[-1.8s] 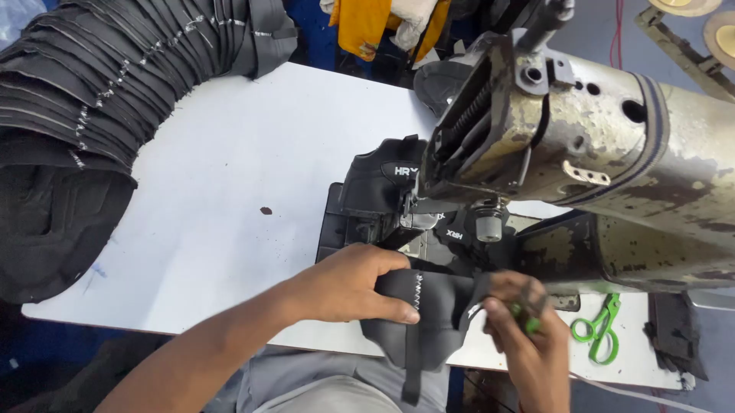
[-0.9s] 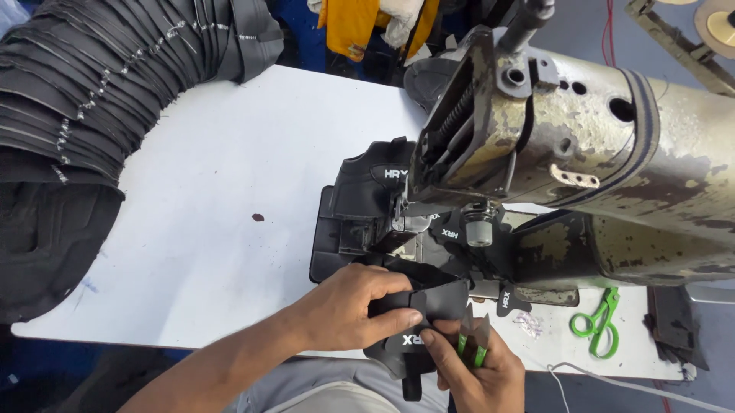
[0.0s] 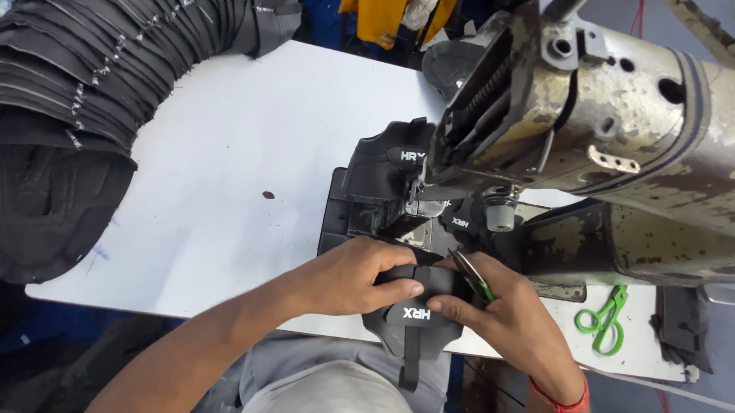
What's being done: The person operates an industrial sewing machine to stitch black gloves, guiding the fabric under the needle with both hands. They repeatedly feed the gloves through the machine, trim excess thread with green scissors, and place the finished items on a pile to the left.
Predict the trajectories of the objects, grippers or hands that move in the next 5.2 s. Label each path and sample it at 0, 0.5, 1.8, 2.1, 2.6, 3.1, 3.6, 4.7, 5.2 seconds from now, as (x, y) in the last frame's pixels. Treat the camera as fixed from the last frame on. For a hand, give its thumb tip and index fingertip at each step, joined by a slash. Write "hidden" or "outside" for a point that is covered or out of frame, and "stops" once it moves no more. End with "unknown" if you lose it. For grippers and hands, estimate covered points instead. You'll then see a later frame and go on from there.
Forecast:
black fabric shoe upper: (416, 307) (409, 305) (406, 283) (392, 234) (387, 201) (386, 194) (393, 190) (384, 193) (393, 181)
green-handled thread snips: (474, 278) (470, 279) (473, 275) (461, 235) (465, 219) hidden hidden (459, 217) (460, 224)
black HRX logo patch: (416, 313) (411, 311) (407, 300) (397, 253) (393, 226) (392, 214) (397, 204) (386, 193) (393, 176)
left hand: (417, 292)/(400, 288) (415, 290)/(395, 289) (406, 281)/(388, 283) (398, 237)/(393, 240) (394, 218)/(390, 227) (394, 208)/(400, 207) (382, 205)/(394, 197) (398, 218)/(388, 179) (398, 202)/(400, 164)
right hand: (432, 304)/(442, 268) (421, 304)/(445, 269) (426, 301)/(449, 262) (420, 257)/(446, 225) (415, 236)/(428, 205) (415, 223)/(425, 202) (422, 217)/(428, 204) (430, 213)/(430, 208) (436, 211)/(450, 211)

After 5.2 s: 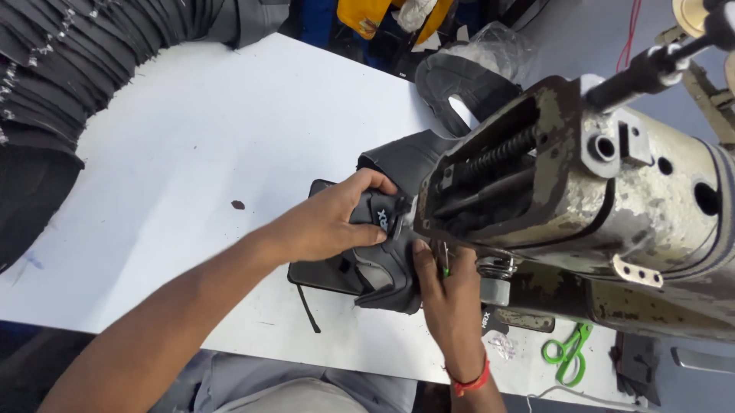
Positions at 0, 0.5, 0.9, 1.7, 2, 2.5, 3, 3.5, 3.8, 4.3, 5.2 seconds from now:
black fabric shoe upper: (387, 247) (392, 236) (380, 226) (385, 228) (386, 234) (369, 265) (369, 265) (369, 265) (369, 265) (372, 270) (367, 267)
black fabric shoe upper: (404, 158) (404, 158) (404, 158) (404, 158) (399, 141) (337, 200) (312, 151) (352, 142) (375, 95) (375, 95) hidden
green-handled thread snips: (444, 262) hidden hidden hidden hidden hidden (395, 280) (455, 300) (490, 312) (456, 273) (447, 269)
black HRX logo patch: (382, 219) (376, 215) (374, 205) (381, 206) (384, 211) (376, 253) stops
left hand: (384, 239)/(389, 195) (377, 230)/(366, 192) (374, 221)/(358, 182) (376, 225)/(371, 179) (370, 184)/(354, 182) (300, 231)/(259, 200) (305, 228)/(287, 221) (315, 226)/(293, 206) (333, 232)/(331, 164) (379, 269)/(376, 229) (380, 264)/(372, 234)
right hand: (422, 247)/(435, 245) (441, 223)/(434, 200) (438, 220)/(436, 198) (443, 230)/(443, 209) (447, 230)/(456, 210) (492, 275)/(476, 269) (364, 279)/(406, 272) (338, 231)/(371, 231) (447, 287)/(450, 274) (431, 276)/(427, 253) (417, 264)/(415, 260)

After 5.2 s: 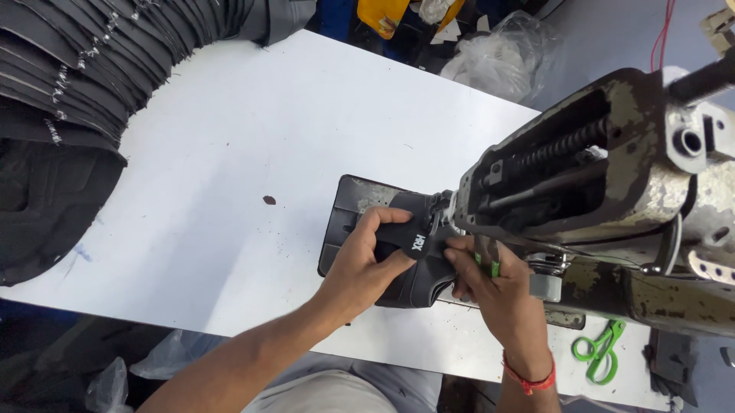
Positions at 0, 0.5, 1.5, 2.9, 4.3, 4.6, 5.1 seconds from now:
black fabric shoe upper: (413, 252) (418, 253) (431, 254) (415, 249) (424, 218) (420, 222) (430, 207)
green-handled thread snips: (487, 257) (486, 259) (498, 266) (483, 257) (491, 262) (473, 273) (440, 293)
black HRX logo patch: (418, 242) (417, 242) (420, 243) (415, 242) (420, 221) (419, 226) (428, 201)
left hand: (420, 251)/(410, 221) (421, 251)/(408, 222) (428, 249)/(409, 216) (385, 214)/(408, 233) (419, 236)/(421, 210) (419, 240)/(417, 190) (425, 224)/(422, 180)
right hand: (456, 252)/(453, 248) (455, 259)/(450, 248) (464, 254)/(461, 249) (441, 253)/(450, 234) (459, 243)/(462, 240) (415, 295)/(430, 266) (427, 276)/(438, 241)

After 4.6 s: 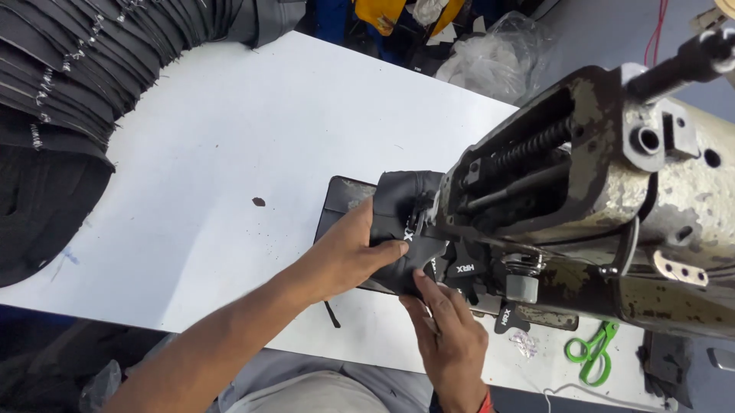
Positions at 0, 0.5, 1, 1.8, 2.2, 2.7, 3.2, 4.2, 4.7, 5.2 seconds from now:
black fabric shoe upper: (404, 229) (409, 214) (408, 204) (385, 235) (393, 240) (398, 245) (411, 227) (402, 199) (406, 189) (406, 189)
black fabric shoe upper: (44, 212) (44, 212) (44, 212) (44, 212) (44, 212) (44, 212) (44, 212) (44, 212) (44, 212) (28, 208)
green-handled thread snips: (461, 280) (428, 300) (450, 278) (442, 307) hidden hidden hidden hidden hidden hidden
black HRX logo patch: (408, 232) (417, 207) (411, 196) (392, 230) (399, 231) (404, 237) (414, 219) (431, 186) stops
left hand: (407, 246)/(405, 196) (413, 230)/(411, 186) (407, 220)/(396, 187) (406, 319)/(404, 322) (403, 207)/(402, 178) (401, 248)/(411, 214) (403, 234)/(406, 197) (443, 179)/(444, 177) (372, 163)/(371, 112) (8, 275)/outside
right hand: (404, 301)/(418, 272) (416, 282)/(426, 248) (434, 265)/(437, 231) (433, 282)/(443, 254) (446, 270)/(434, 237) (451, 269)/(435, 241) (452, 245)/(443, 227) (479, 282)/(471, 248) (465, 273)/(472, 260) (476, 273)/(486, 268)

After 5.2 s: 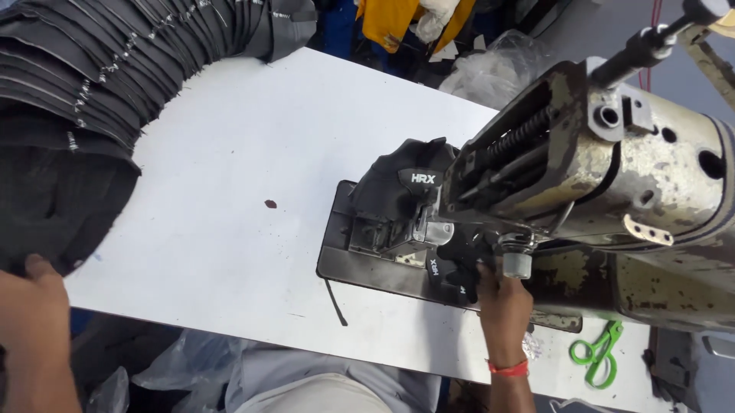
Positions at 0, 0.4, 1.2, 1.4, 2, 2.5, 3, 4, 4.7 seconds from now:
black fabric shoe upper: (57, 212) (82, 261) (390, 341) (423, 343) (437, 332) (446, 332) (438, 330) (425, 325) (425, 328)
green-handled thread snips: hidden (525, 303) (506, 351) (530, 354) (579, 399) (502, 370) (497, 361) (496, 309) (496, 313)
black HRX logo patch: hidden (489, 286) (492, 333) (493, 350) (497, 355) (441, 352) (436, 348) (428, 335) (428, 337)
left hand: (38, 272)/(17, 281) (60, 263)/(37, 262) (360, 358)/(372, 336) (379, 357)/(391, 340) (428, 338)/(424, 310) (435, 335)/(436, 322) (447, 335)/(434, 321) (432, 318)/(425, 305) (432, 321)/(429, 308)
right hand: (481, 270)/(490, 266) (497, 292)/(501, 289) (490, 344)/(485, 345) (508, 358)/(501, 358) (526, 360)/(530, 341) (457, 358)/(464, 345) (455, 346)/(461, 345) (448, 322)/(465, 302) (445, 320)/(468, 306)

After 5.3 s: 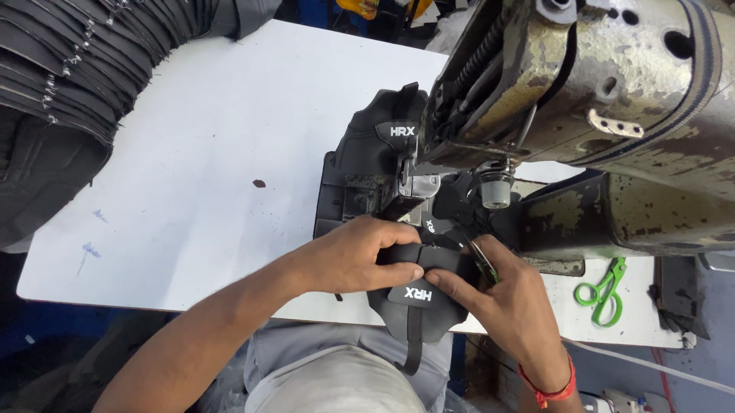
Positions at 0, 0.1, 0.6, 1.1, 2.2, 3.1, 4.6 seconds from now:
black fabric shoe upper: (418, 289) (419, 289) (418, 289) (405, 292) (395, 220) (399, 200) (398, 184)
green-handled thread snips: (485, 264) (485, 264) (482, 268) (475, 269) (456, 199) (460, 185) hidden
black HRX logo patch: (418, 294) (419, 294) (416, 293) (402, 298) (390, 223) (395, 188) (390, 161)
left hand: (417, 276)/(413, 269) (417, 276)/(413, 270) (416, 273)/(404, 261) (398, 277)/(385, 272) (388, 198)/(376, 208) (390, 169)/(391, 158) (394, 166)/(387, 135)
right hand: (433, 277)/(458, 256) (432, 275)/(459, 259) (433, 289)/(460, 256) (420, 293)/(449, 258) (408, 217)/(426, 192) (415, 194)/(429, 180) (460, 186)/(438, 167)

